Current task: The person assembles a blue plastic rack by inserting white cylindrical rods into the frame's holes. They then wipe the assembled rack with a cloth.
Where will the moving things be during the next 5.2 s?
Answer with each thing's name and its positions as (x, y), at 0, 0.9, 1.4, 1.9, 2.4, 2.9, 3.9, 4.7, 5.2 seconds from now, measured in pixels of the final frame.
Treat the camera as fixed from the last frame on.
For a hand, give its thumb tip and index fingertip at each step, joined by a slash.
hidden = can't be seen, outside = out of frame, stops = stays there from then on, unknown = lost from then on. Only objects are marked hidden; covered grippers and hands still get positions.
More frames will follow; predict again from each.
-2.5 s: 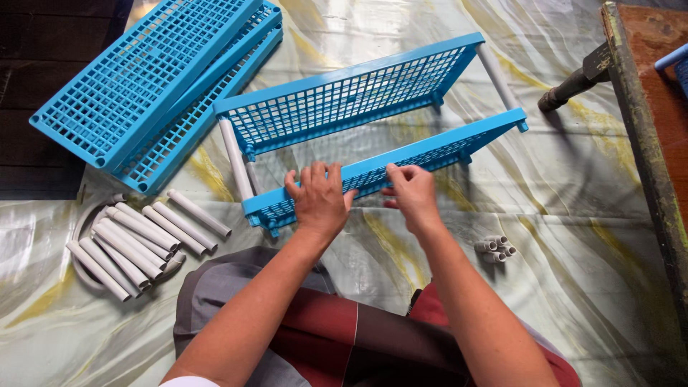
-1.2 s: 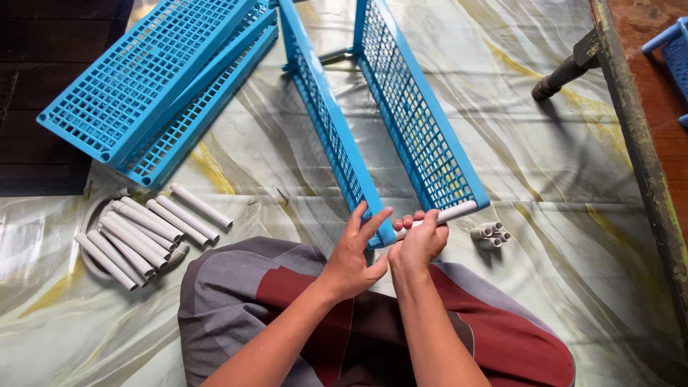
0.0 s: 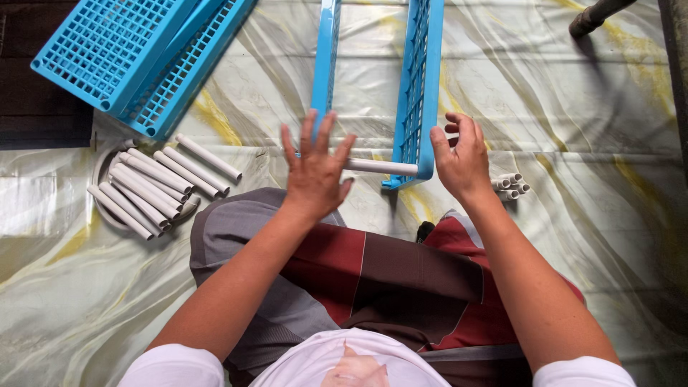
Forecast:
blue plastic lattice shelf: (326, 59) (328, 72) (329, 71) (337, 67) (335, 34) (320, 57) (318, 55) (324, 58) (325, 67)
blue plastic lattice shelf: (419, 75) (420, 71) (422, 70) (425, 74) (419, 62) (408, 64) (406, 61) (418, 58) (421, 65)
white cylindrical rod: (371, 166) (361, 165) (362, 165) (359, 162) (366, 160) (355, 146) (355, 144) (360, 158) (356, 161)
left hand: (352, 178)/(353, 133) (396, 172)/(392, 175) (389, 171)/(385, 173) (381, 172)/(381, 171) (352, 144)/(345, 108) (328, 101)/(309, 76) (325, 100)/(306, 75) (390, 173)/(388, 174) (390, 177)/(383, 172)
right hand: (427, 129)/(444, 111) (408, 132)/(422, 133) (412, 127)/(422, 135) (410, 131)/(425, 136) (407, 128)/(432, 104) (338, 150)/(363, 152) (345, 161)/(361, 153) (415, 137)/(428, 126) (411, 138)/(424, 127)

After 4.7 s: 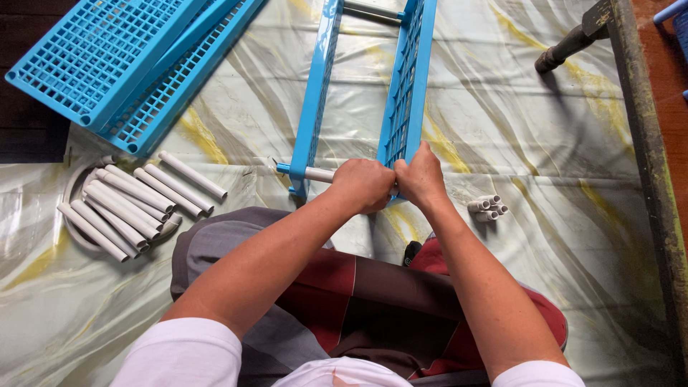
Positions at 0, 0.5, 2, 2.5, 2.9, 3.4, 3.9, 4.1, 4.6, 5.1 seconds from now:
blue plastic lattice shelf: (319, 81) (321, 89) (323, 64) (310, 57) (308, 61) (297, 71) (295, 77) (301, 77) (321, 34) (330, 48)
blue plastic lattice shelf: (409, 86) (411, 93) (421, 98) (405, 99) (397, 97) (402, 91) (397, 97) (408, 99) (393, 103) (359, 126)
white cylindrical rod: (349, 180) (346, 183) (326, 169) (292, 164) (296, 179) (309, 181) (312, 178) (305, 181) (254, 140) (199, 76)
white cylindrical rod: hidden hidden hidden outside outside hidden hidden hidden outside (473, 56)
white cylindrical rod: (372, 12) (384, 21) (386, 14) (391, 24) (387, 30) (362, 29) (349, 17) (370, 18) (410, 29) (429, 81)
left hand: (379, 196)/(377, 196) (379, 199)/(372, 194) (361, 174)/(354, 178) (340, 188)/(323, 171) (273, 128)/(244, 101) (284, 131)/(270, 126) (289, 132)/(274, 132) (281, 130)/(267, 123) (254, 85)/(240, 74) (295, 154)/(287, 113)
right hand: (404, 162)/(416, 151) (400, 162)/(412, 151) (427, 166)/(431, 147) (376, 175)/(403, 157) (347, 168)/(378, 154) (319, 205)/(333, 167) (309, 190)/(326, 185) (384, 154)/(373, 131) (378, 131)/(366, 116) (307, 139)/(304, 106)

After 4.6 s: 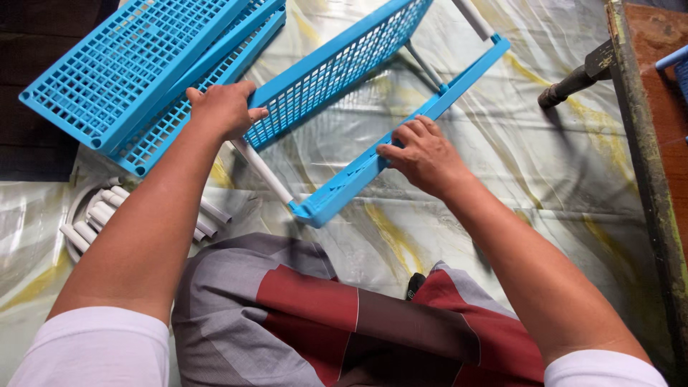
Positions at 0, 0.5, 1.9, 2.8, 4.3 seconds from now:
blue plastic lattice shelf: (335, 70) (337, 87) (316, 106) (442, 99) (476, 108)
blue plastic lattice shelf: (406, 138) (370, 160) (301, 210) (356, 172) (301, 112)
white cylindrical rod: (263, 172) (197, 115) (144, 104) (323, 45) (426, 34)
white cylindrical rod: (473, 17) (489, 95) (463, 186) (513, 208) (448, 221)
white cylindrical rod: (425, 67) (442, 122) (441, 192) (429, 187) (400, 127)
left hand: (264, 116)/(251, 104) (306, 188)/(298, 146) (384, 246)/(403, 240) (375, 223)/(384, 223) (330, 218)/(326, 197)
right hand: (390, 165)/(379, 150) (318, 172)/(316, 140) (467, 185)/(449, 187) (502, 192)/(494, 209) (448, 201)/(437, 216)

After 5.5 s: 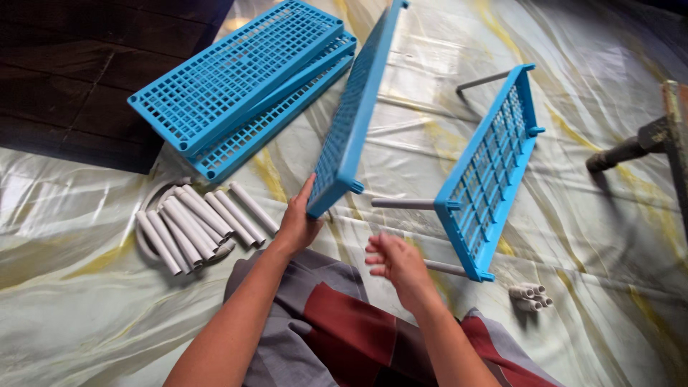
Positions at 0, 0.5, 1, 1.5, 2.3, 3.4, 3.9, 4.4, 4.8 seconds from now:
blue plastic lattice shelf: (491, 172) (491, 172) (491, 172) (491, 172) (491, 172) (476, 154) (448, 168) (419, 158) (420, 156)
blue plastic lattice shelf: (355, 113) (329, 90) (338, 82) (214, 34) (188, 37) (251, 85) stops
white cylindrical rod: (484, 81) (484, 81) (484, 81) (484, 81) (484, 81) (467, 75) (540, 87) (508, 106) hidden
white cylindrical rod: (439, 266) (439, 266) (439, 266) (439, 266) (439, 266) (411, 250) (331, 173) (324, 189) (328, 182)
white cylindrical rod: (404, 203) (404, 203) (404, 203) (404, 203) (404, 203) (386, 191) (414, 212) (407, 247) (412, 240)
blue plastic lattice shelf: (239, 70) (239, 70) (219, 57) (232, 77) (230, 75) (241, 106) (241, 106) hidden hidden
left hand: (317, 216)/(313, 170) (245, 174)/(204, 132) (186, 130)/(184, 132) (196, 154)/(210, 159) (189, 137)/(174, 145) (399, 175)/(407, 183) (434, 236)/(426, 225) (414, 259)/(412, 243) (372, 239)/(365, 224)
right hand: (385, 237)/(372, 242) (351, 150)/(351, 144) (353, 141)/(351, 137) (254, 97)/(256, 98) (263, 137)/(269, 148) (462, 224)/(466, 219) (453, 208)/(454, 209) (420, 244)/(421, 224) (395, 233)/(398, 234)

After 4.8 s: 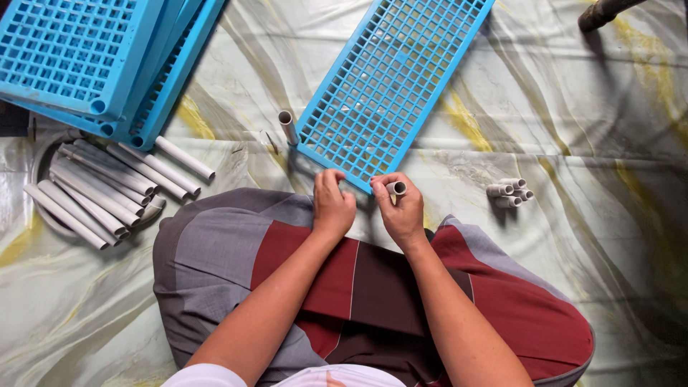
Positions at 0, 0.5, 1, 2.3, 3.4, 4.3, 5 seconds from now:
blue plastic lattice shelf: (396, 75) (388, 85) (385, 81) (392, 85) (414, 54) (400, 67) (360, 90)
white cylindrical rod: hidden hidden hidden hidden (513, 27) (519, 20) outside
white cylindrical rod: (289, 129) (289, 129) (289, 129) (288, 131) (359, 166) (396, 170) (432, 202)
white cylindrical rod: (393, 188) (391, 184) (389, 186) (460, 177) (463, 203) stops
left hand: (351, 188)/(341, 172) (361, 173)/(335, 174) (359, 172)/(333, 175) (335, 162)/(316, 167) (339, 156)/(320, 142) (333, 154)/(313, 138) (280, 157)/(279, 156)
right hand: (373, 183)/(377, 183) (375, 164)/(373, 187) (389, 160)/(383, 184) (449, 177)/(460, 160) (351, 174)/(372, 176) (393, 173)/(402, 189) (425, 206)/(438, 196)

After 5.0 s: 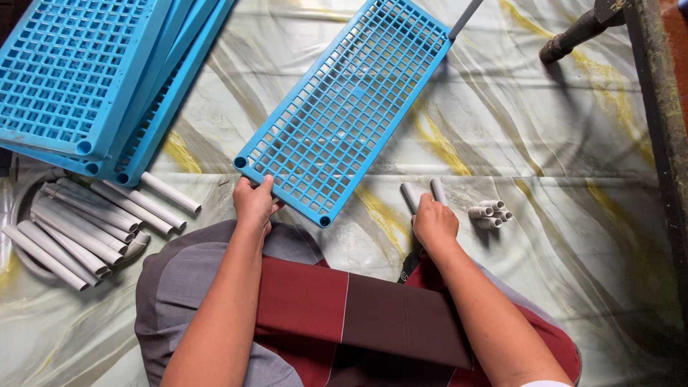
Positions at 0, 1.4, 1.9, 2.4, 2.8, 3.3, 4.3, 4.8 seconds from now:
blue plastic lattice shelf: (346, 108) (330, 118) (326, 126) (319, 132) (318, 127) (317, 127) (319, 125) (335, 126)
white cylindrical rod: (466, 17) (496, 95) (493, 122) (495, 129) (500, 129) (498, 130) (492, 165) (463, 201)
left hand: (270, 176)/(268, 174) (297, 162)/(307, 164) (309, 184)/(313, 190) (405, 171)/(423, 145) (390, 168)/(422, 146) (386, 169)/(420, 148) (352, 176)/(343, 138) (220, 169)/(194, 165)
right hand: (416, 217)/(427, 207) (442, 142)/(461, 143) (478, 123)/(486, 118) (495, 99)/(486, 125) (511, 98)/(490, 125) (510, 99)/(488, 125) (486, 150)/(503, 139) (452, 191)/(468, 178)

